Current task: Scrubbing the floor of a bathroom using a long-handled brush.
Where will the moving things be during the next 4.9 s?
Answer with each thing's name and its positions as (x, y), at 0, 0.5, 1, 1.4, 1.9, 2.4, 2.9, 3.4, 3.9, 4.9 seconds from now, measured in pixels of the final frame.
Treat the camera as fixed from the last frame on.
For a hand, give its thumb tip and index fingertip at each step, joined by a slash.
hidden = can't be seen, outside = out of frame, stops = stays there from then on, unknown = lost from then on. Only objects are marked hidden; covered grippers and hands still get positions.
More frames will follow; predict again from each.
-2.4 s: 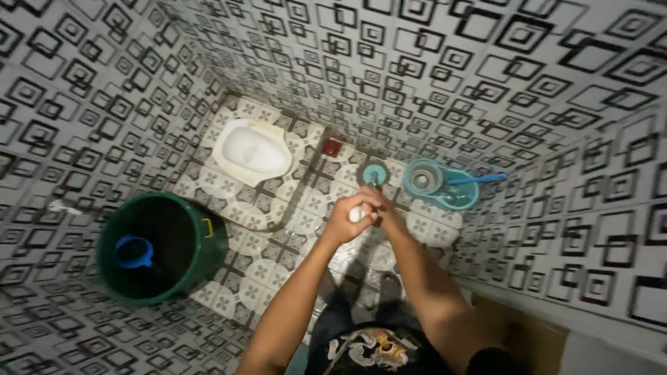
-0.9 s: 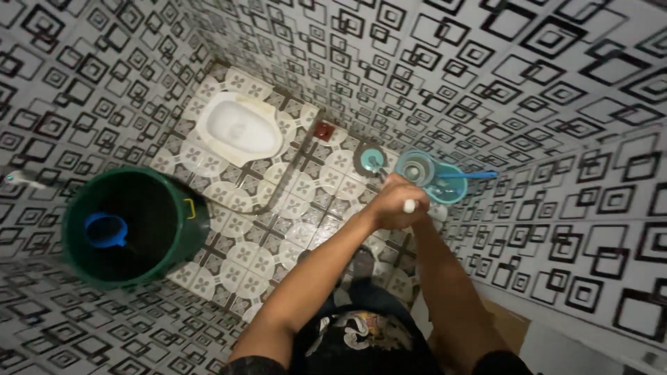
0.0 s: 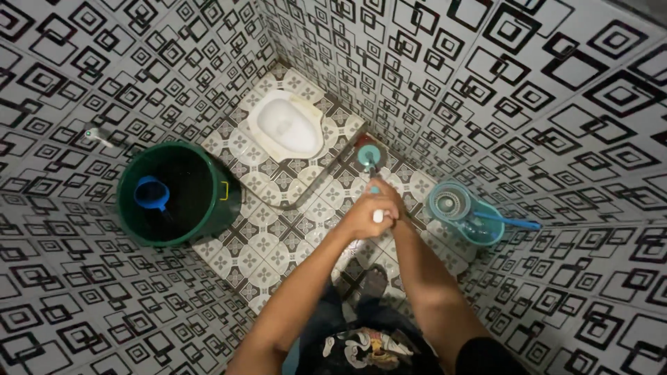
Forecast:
long-handled mop with round teal head: (373, 179) (394, 179) (406, 182) (342, 177) (351, 191) (385, 209) (361, 207) (445, 234) (504, 254) (480, 268)
left hand: (389, 218)/(393, 217) (405, 208)/(410, 206) (410, 200)/(411, 202) (352, 205)/(352, 205) (366, 218)/(369, 218) (381, 244)/(381, 243) (373, 224)/(369, 188) (443, 248)/(450, 218) (530, 271)/(525, 248) (506, 283)/(506, 268)
right hand: (367, 196)/(368, 186) (386, 191)/(386, 182) (398, 188)/(394, 185) (347, 190)/(343, 187) (371, 198)/(368, 195) (376, 221)/(375, 214) (353, 211)/(362, 191) (463, 235)/(472, 223) (580, 283)/(578, 287) (582, 319)/(569, 309)

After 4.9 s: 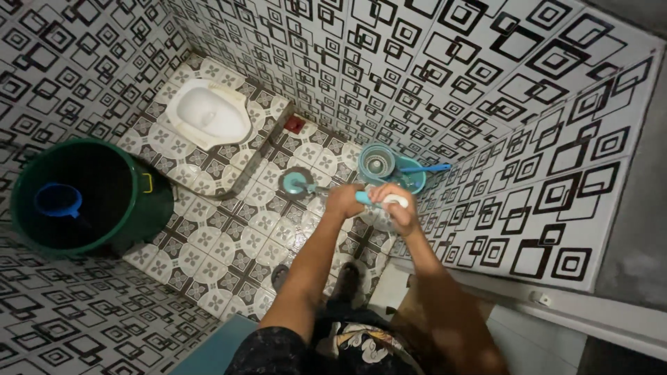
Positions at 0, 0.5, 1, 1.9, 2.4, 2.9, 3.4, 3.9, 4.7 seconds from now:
long-handled mop with round teal head: (328, 193) (348, 189) (315, 188) (322, 195) (323, 204) (363, 235) (390, 254) (335, 217) (406, 232)
left hand: (363, 205)/(363, 193) (384, 207)/(384, 197) (352, 209)/(354, 198) (357, 219)/(362, 209) (350, 231)/(352, 225) (382, 266)/(388, 261) (400, 289)/(411, 272) (363, 240)/(365, 233) (427, 250)/(429, 241)
right hand: (390, 206)/(382, 201) (399, 206)/(392, 212) (359, 213)/(358, 212) (366, 209)/(359, 219) (365, 235)/(356, 237) (407, 282)/(399, 287) (409, 303)/(408, 303) (376, 252)/(373, 251) (458, 251)/(446, 261)

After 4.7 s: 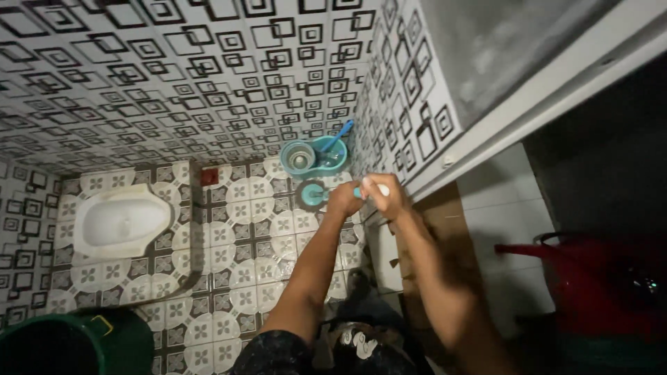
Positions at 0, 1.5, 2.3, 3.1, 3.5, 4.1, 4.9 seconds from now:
long-handled mop with round teal head: (330, 194) (337, 201) (324, 204) (333, 202) (315, 206) (239, 251) (321, 199)
left hand: (364, 198)/(362, 190) (378, 199)/(374, 188) (361, 201)/(356, 194) (372, 202)/(368, 194) (356, 211)/(351, 200) (282, 237)/(281, 232) (362, 189)/(356, 186)
right hand: (366, 181)/(366, 195) (385, 192)/(386, 199) (368, 193)/(368, 198) (378, 194)/(376, 200) (355, 210)/(354, 213) (277, 233)/(276, 234) (360, 178)/(365, 189)

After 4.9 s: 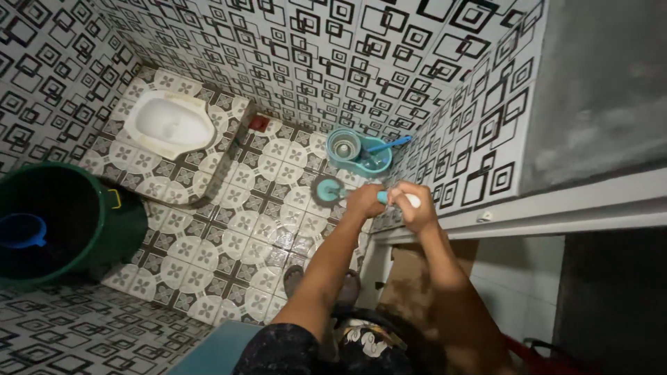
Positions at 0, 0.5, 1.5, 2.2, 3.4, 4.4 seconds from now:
long-handled mop with round teal head: (347, 194) (329, 194) (296, 184) (196, 219) (185, 218) (134, 259)
left hand: (386, 202)/(381, 197) (364, 198)/(364, 190) (334, 199)/(331, 183) (246, 217)/(248, 208) (236, 221)/(237, 211) (188, 240)/(188, 228)
right hand: (395, 192)/(394, 204) (383, 182)/(384, 189) (326, 195)/(329, 199) (232, 201)/(237, 205) (220, 218)/(222, 221) (164, 239)/(171, 241)

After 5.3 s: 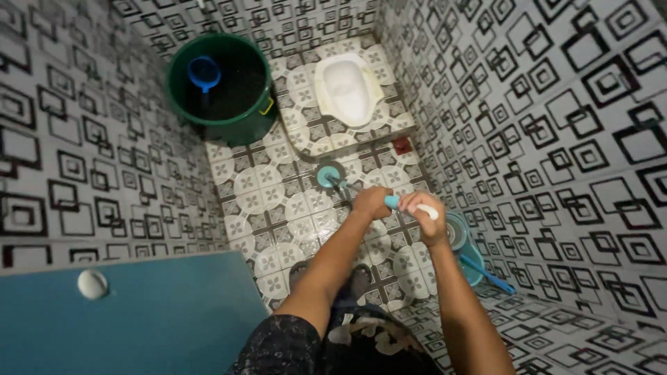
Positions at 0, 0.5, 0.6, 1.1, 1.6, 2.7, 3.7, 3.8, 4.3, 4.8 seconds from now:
long-handled mop with round teal head: (353, 189) (312, 207) (322, 208) (386, 192) (334, 203) (360, 201) (251, 244) (260, 242) (268, 234) (222, 242)
left hand: (385, 212)/(389, 202) (351, 220)/(354, 214) (362, 222)/(368, 212) (417, 218)/(423, 207) (373, 217)/(375, 208) (394, 220)/(397, 213) (301, 253)/(305, 244) (308, 253)/(316, 245) (312, 247)/(316, 241) (268, 248)/(272, 241)
right hand: (411, 209)/(410, 211) (379, 220)/(378, 222) (390, 221)/(389, 223) (451, 221)/(443, 225) (410, 205)/(402, 214) (423, 223)/(423, 231) (307, 261)/(308, 270) (313, 265)/(314, 275) (305, 264)/(309, 271) (265, 254)/(266, 262)

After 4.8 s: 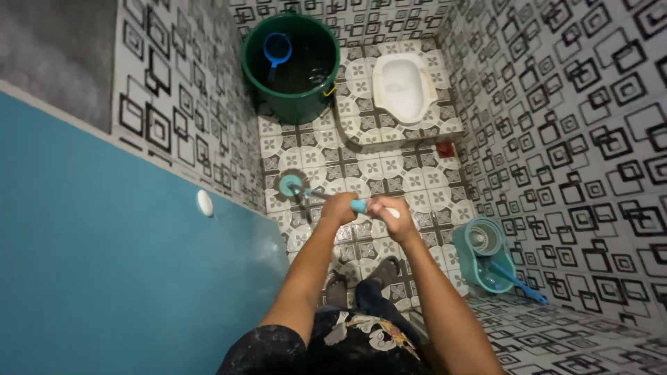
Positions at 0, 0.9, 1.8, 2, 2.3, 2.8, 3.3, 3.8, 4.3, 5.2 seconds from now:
long-handled mop with round teal head: (321, 195) (379, 213) (429, 232) (440, 233) (424, 239) (406, 237) (481, 259) (476, 275) (456, 284) (441, 283)
left hand: (353, 210)/(356, 205) (405, 233)/(406, 225) (453, 250)/(453, 242) (462, 255)/(462, 245) (448, 257)/(450, 250) (429, 257)/(431, 248) (498, 279)/(499, 267) (493, 291)/(488, 280) (472, 294)/(472, 285) (457, 287)/(451, 279)
right hand: (376, 205)/(373, 214) (425, 236)/(425, 245) (485, 257)/(482, 264) (492, 263)/(491, 271) (497, 265)/(491, 272) (462, 270)/(462, 278) (529, 300)/(526, 306) (546, 318)/(541, 322) (524, 325)/(521, 327) (500, 321)/(498, 323)

